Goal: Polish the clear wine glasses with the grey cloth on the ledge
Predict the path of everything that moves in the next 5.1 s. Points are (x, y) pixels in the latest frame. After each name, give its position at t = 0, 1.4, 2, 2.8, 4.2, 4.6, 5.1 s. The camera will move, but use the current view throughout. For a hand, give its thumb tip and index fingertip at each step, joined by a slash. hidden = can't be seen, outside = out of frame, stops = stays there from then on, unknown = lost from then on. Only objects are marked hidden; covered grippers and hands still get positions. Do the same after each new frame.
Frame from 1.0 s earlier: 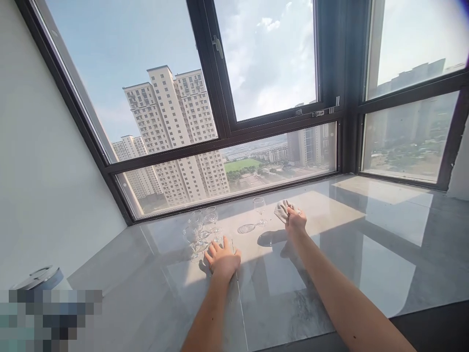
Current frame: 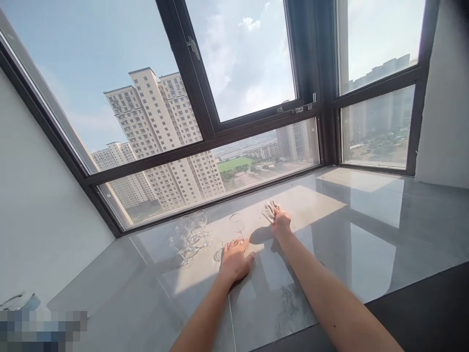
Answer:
grey cloth: (270, 211) (254, 222) (245, 227) (251, 228) (240, 224) (237, 232) (236, 233)
clear wine glass: (237, 230) (252, 245) (237, 242) (193, 243) (234, 239) (226, 236) (227, 239)
left hand: (251, 254)/(249, 240) (250, 257)/(248, 266) (235, 257)/(229, 259) (204, 252)/(191, 248) (232, 250)/(235, 251) (222, 245)/(225, 245) (221, 250)/(223, 257)
right hand: (272, 207)/(278, 207) (255, 214)/(259, 211) (246, 222)/(246, 220) (253, 223)/(252, 219) (244, 227)/(242, 222) (239, 233)/(239, 226) (239, 233)/(236, 227)

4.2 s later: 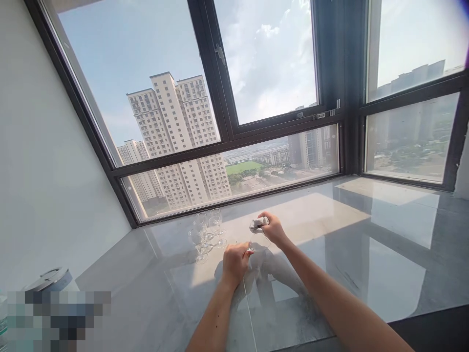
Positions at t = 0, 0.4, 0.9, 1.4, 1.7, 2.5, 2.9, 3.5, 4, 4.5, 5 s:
grey cloth: (258, 225) (254, 232) (254, 233) (255, 236) (259, 234) (260, 229) (261, 225) (249, 236) (243, 248) (243, 251) (245, 240)
clear wine glass: (253, 238) (245, 234) (245, 237) (248, 241) (252, 241) (252, 238) (250, 235) (218, 227) (215, 227) stops
left hand: (249, 249)/(252, 250) (238, 244)/(241, 244) (237, 248)/(239, 255) (240, 251)/(245, 252) (248, 249)/(250, 255) (250, 247)/(251, 250) (247, 245)/(253, 257) (233, 232)/(238, 243) (231, 233)/(235, 239) (228, 232)/(231, 239) (227, 233)/(227, 235)
right hand: (262, 227)/(259, 222) (256, 233)/(256, 227) (257, 233)/(254, 227) (259, 236)/(256, 231) (262, 235)/(260, 230) (262, 231)/(265, 226) (260, 225)/(266, 221) (247, 237)/(250, 233) (243, 252)/(243, 244) (246, 255)/(243, 250) (246, 242)/(249, 235)

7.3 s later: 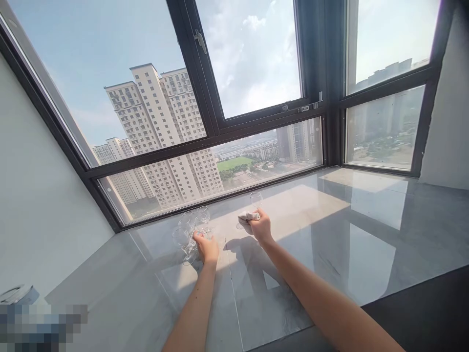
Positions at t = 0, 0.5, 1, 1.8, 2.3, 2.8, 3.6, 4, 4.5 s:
grey cloth: (248, 221) (235, 230) (247, 218) (250, 220) (245, 222) (249, 223) (245, 225) (245, 221) (243, 214)
clear wine glass: (197, 230) (227, 232) (239, 226) (241, 230) (239, 228) (238, 233) (230, 223) (235, 226) (234, 225)
left hand: (211, 236)/(197, 231) (223, 236)/(225, 240) (228, 236)/(234, 236) (229, 242)/(232, 250) (230, 237)/(232, 246) (239, 237)/(240, 250) (234, 228)/(236, 237) (233, 238)/(231, 248) (236, 234)/(238, 241)
right hand: (251, 221)/(254, 219) (240, 232)/(238, 231) (251, 222)/(251, 220) (252, 221)/(252, 219) (252, 223)/(251, 222) (250, 222)/(258, 219) (248, 224)/(252, 221) (248, 222)/(248, 220) (245, 221)/(245, 217)

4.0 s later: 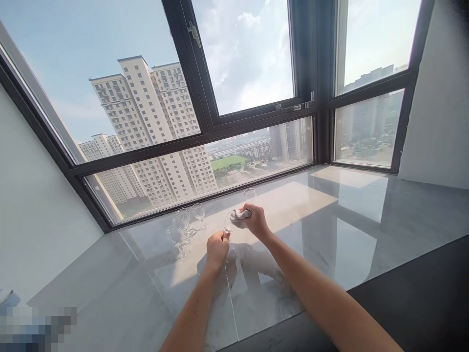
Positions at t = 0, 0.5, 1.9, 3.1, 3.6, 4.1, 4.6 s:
left hand: (228, 233)/(227, 244) (231, 230)/(233, 236) (231, 228)/(232, 237) (228, 236)/(226, 247) (221, 230)/(221, 241) (227, 237)/(223, 249) (225, 228)/(230, 232)
right hand: (243, 218)/(243, 216) (240, 216)/(240, 213) (239, 215)/(244, 208) (247, 215)/(242, 214) (243, 216)/(242, 213) (245, 228)/(242, 223) (244, 217)/(245, 214)

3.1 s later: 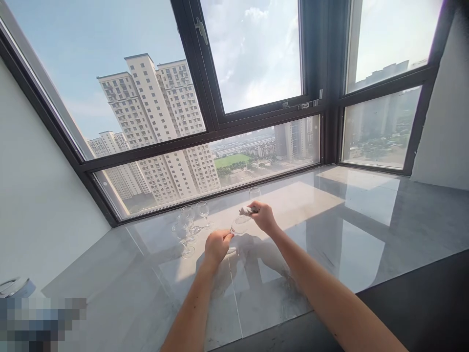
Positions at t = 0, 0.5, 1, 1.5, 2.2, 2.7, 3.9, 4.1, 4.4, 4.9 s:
grey cloth: (247, 211) (245, 212) (243, 223) (247, 212) (250, 204) (274, 189) (218, 230) (220, 234) (226, 229) (229, 232)
clear wine glass: (240, 225) (233, 217) (237, 226) (233, 219) (211, 219) (259, 205) (261, 209) stops
clear wine glass: (180, 235) (180, 235) (180, 235) (180, 235) (180, 235) (180, 235) (181, 231) (200, 228) (223, 236) (217, 228)
left hand: (231, 234)/(229, 245) (225, 228)/(225, 239) (231, 235)/(227, 247) (229, 226)/(234, 231) (230, 225)/(229, 226) (266, 216)/(265, 214) (189, 239)/(182, 234) (201, 241)/(199, 228) (222, 245)/(222, 244) (214, 237)/(217, 240)
right hand: (251, 214)/(246, 212) (247, 215)/(246, 212) (249, 226)/(246, 222) (248, 215)/(249, 213) (252, 208)/(253, 205) (275, 190)/(277, 189) (231, 232)/(218, 228) (230, 236)/(217, 234) (235, 230)/(224, 231) (231, 236)/(232, 232)

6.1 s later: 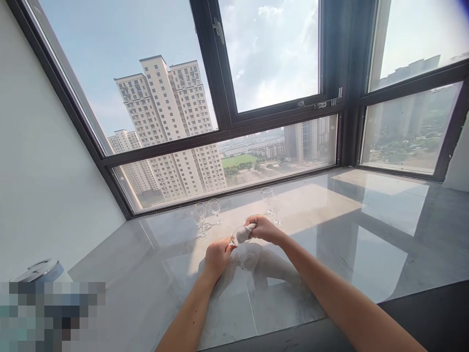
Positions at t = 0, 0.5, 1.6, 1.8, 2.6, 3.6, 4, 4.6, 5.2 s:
grey cloth: (244, 233) (250, 223) (234, 246) (244, 220) (294, 184) (287, 187) (256, 206) (239, 227) (226, 225)
clear wine glass: (239, 236) (241, 235) (208, 224) (207, 226) (277, 219) (272, 211) (275, 221) stops
left hand: (234, 244)/(236, 248) (238, 243)/(243, 249) (219, 227)/(225, 226) (222, 230)/(225, 229) (285, 232)/(284, 226) (285, 226)/(281, 221) (213, 227)/(212, 226) (208, 230)/(206, 227) (218, 229)/(214, 228)
right hand: (252, 235)/(248, 232) (253, 225)/(253, 222) (236, 248)/(239, 244) (246, 223)/(245, 219) (295, 187)/(299, 184) (287, 190)/(291, 188) (259, 210)/(261, 207) (243, 229)/(240, 227) (231, 228)/(227, 226)

